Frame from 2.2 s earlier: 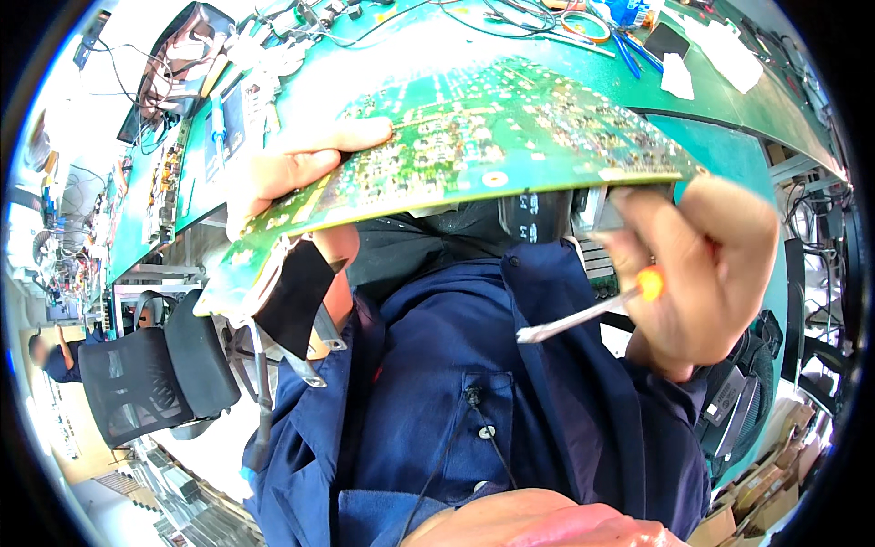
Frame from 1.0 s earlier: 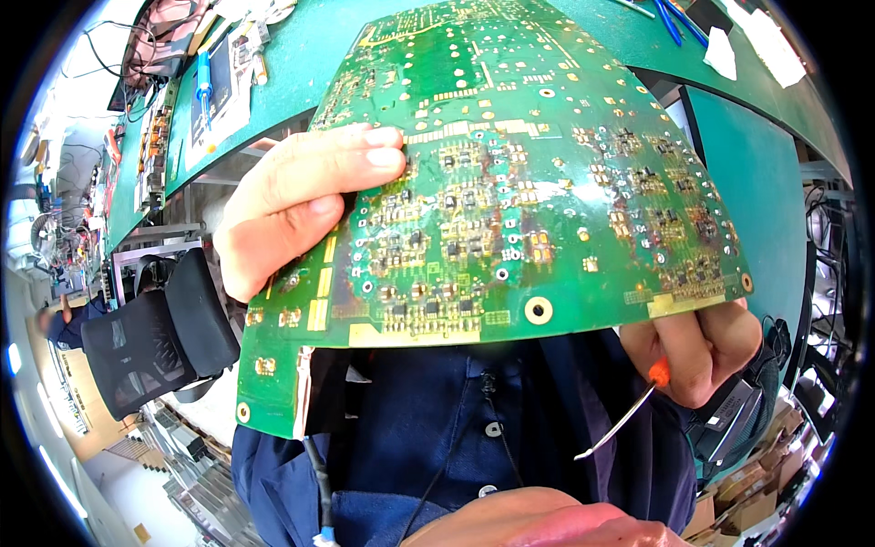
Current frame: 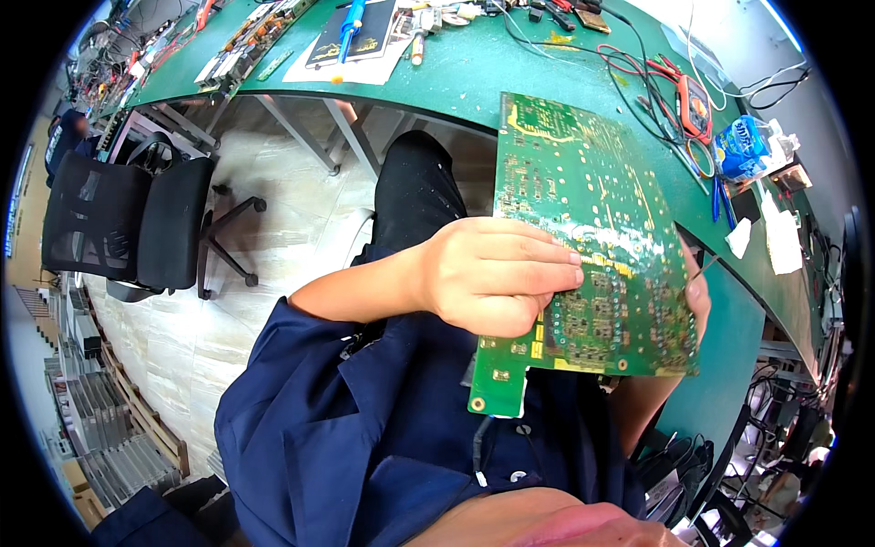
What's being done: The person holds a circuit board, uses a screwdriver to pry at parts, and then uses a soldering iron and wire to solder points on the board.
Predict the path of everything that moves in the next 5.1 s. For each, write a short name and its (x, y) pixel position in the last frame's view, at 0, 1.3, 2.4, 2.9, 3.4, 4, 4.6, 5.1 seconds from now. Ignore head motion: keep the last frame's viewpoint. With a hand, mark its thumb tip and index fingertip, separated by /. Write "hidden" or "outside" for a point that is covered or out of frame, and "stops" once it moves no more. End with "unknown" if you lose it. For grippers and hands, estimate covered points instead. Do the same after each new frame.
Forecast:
large green circuit board: (588, 232) (558, 119) (544, 157) (532, 165) (544, 166) (550, 175) (541, 183) (529, 186)
left hand: (539, 278)/(522, 288) (666, 230)/(649, 222) (589, 243)/(596, 239) (585, 249)/(593, 244) (585, 250)/(594, 243) (568, 258)/(576, 255) (551, 268)/(549, 268) (546, 270)/(558, 265)
right hand: (696, 269)/(653, 214) (690, 145)/(668, 141) (657, 135)/(660, 123) (624, 232)/(623, 221) (614, 233)/(607, 212) (615, 242)/(609, 215) (596, 243)/(599, 228) (572, 250)/(589, 232)

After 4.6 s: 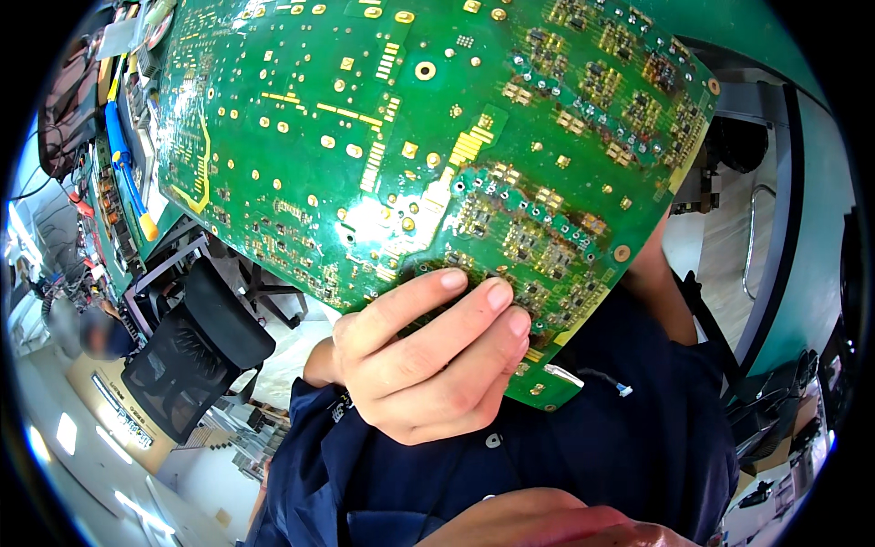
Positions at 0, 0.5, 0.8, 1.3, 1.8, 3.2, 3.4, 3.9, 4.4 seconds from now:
large green circuit board: (417, 144) (412, 145) (413, 143) (416, 141) (415, 144) (417, 163) (417, 162) (414, 163) (417, 171)
left hand: (508, 334)/(502, 338) (503, 332)/(514, 338) (508, 329)/(521, 338) (508, 329)/(517, 335) (510, 337)/(509, 331) (485, 350)/(492, 353) (486, 347)/(493, 354) (484, 349)/(486, 357) (481, 356)/(487, 355)
right hand: (600, 178)/(596, 132) (569, 168)/(584, 115) (573, 170)/(589, 113) (567, 161)/(579, 107) (568, 157)/(576, 104) (623, 208)/(625, 139) (623, 217)/(625, 146) (625, 219)/(630, 148) (626, 222)/(636, 144)

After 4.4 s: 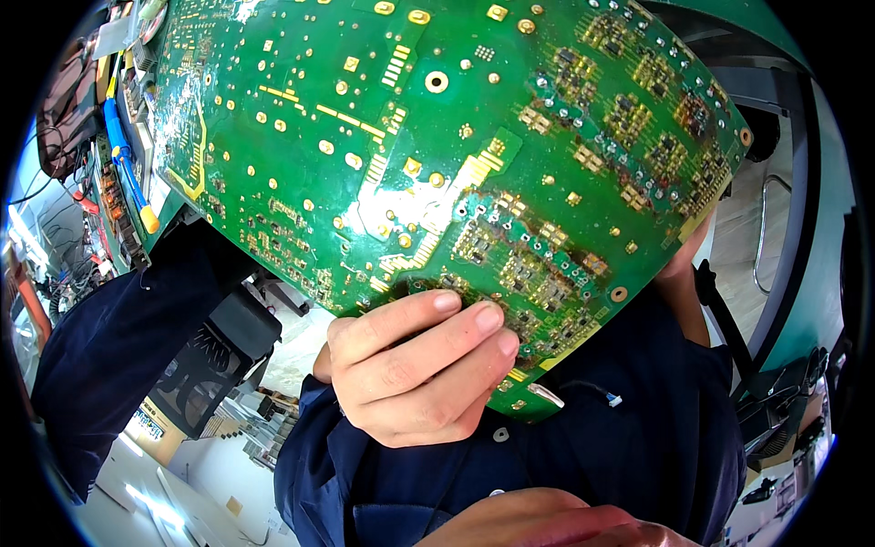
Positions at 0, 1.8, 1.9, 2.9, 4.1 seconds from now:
left hand: (491, 346)/(496, 345) (501, 336)/(509, 347) (501, 336)/(508, 346) (497, 330)/(500, 336) (490, 345)/(497, 353)
right hand: (643, 206)/(653, 124) (643, 186)/(698, 108) (649, 196)/(691, 113) (649, 192)/(645, 138) (641, 193)/(622, 150)

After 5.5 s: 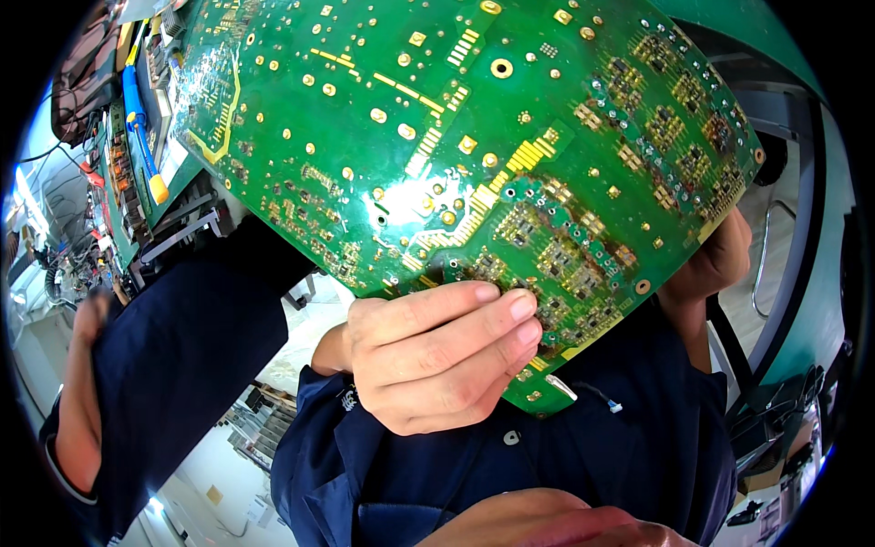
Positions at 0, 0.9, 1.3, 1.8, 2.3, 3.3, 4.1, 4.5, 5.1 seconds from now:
right hand: (649, 182)/(673, 164) (676, 225)/(670, 158) (673, 213)/(669, 155) (679, 209)/(671, 160) (675, 211)/(670, 177) (659, 208)/(662, 160) (663, 211)/(648, 179) (663, 205)/(648, 167) (676, 191)/(657, 149)

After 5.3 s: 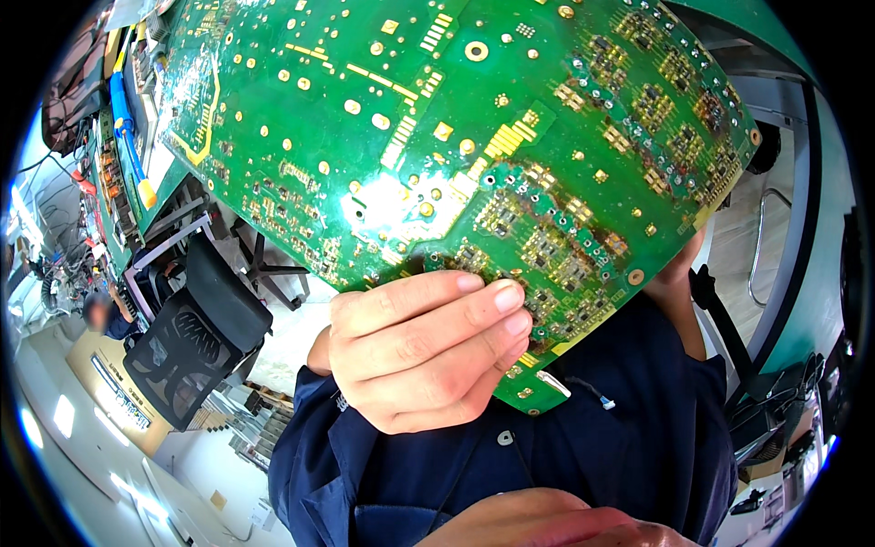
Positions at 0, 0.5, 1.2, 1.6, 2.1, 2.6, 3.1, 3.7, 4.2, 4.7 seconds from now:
large green circuit board: (442, 129) (446, 127) (442, 129) (442, 132) (434, 129) (424, 144) (426, 150) (442, 152) (434, 156) (439, 150)
right hand: (667, 185)/(648, 140) (667, 209)/(680, 141) (638, 181)/(714, 104) (622, 174)/(718, 105) (665, 195)/(697, 96) (622, 182)/(636, 140) (612, 187)/(625, 148) (610, 208)/(645, 123) (600, 208)/(651, 109) (599, 193)/(660, 106)

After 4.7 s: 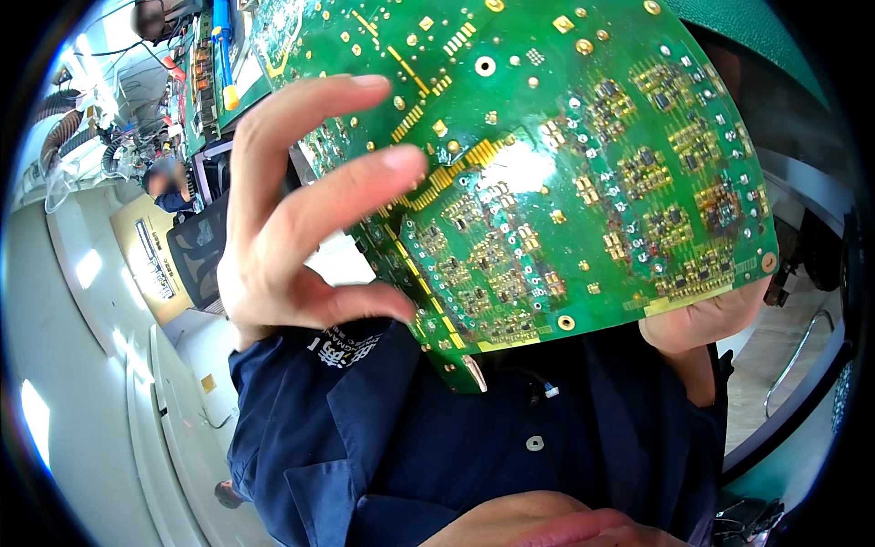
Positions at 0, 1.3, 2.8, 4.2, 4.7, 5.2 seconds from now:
large green circuit board: (499, 137) outside outside stops
left hand: (411, 324)/(403, 138) (453, 158)/(411, 96) (309, 121)/(267, 98) unknown
right hand: (640, 233)/(730, 170) (796, 135)/(787, 76) unknown

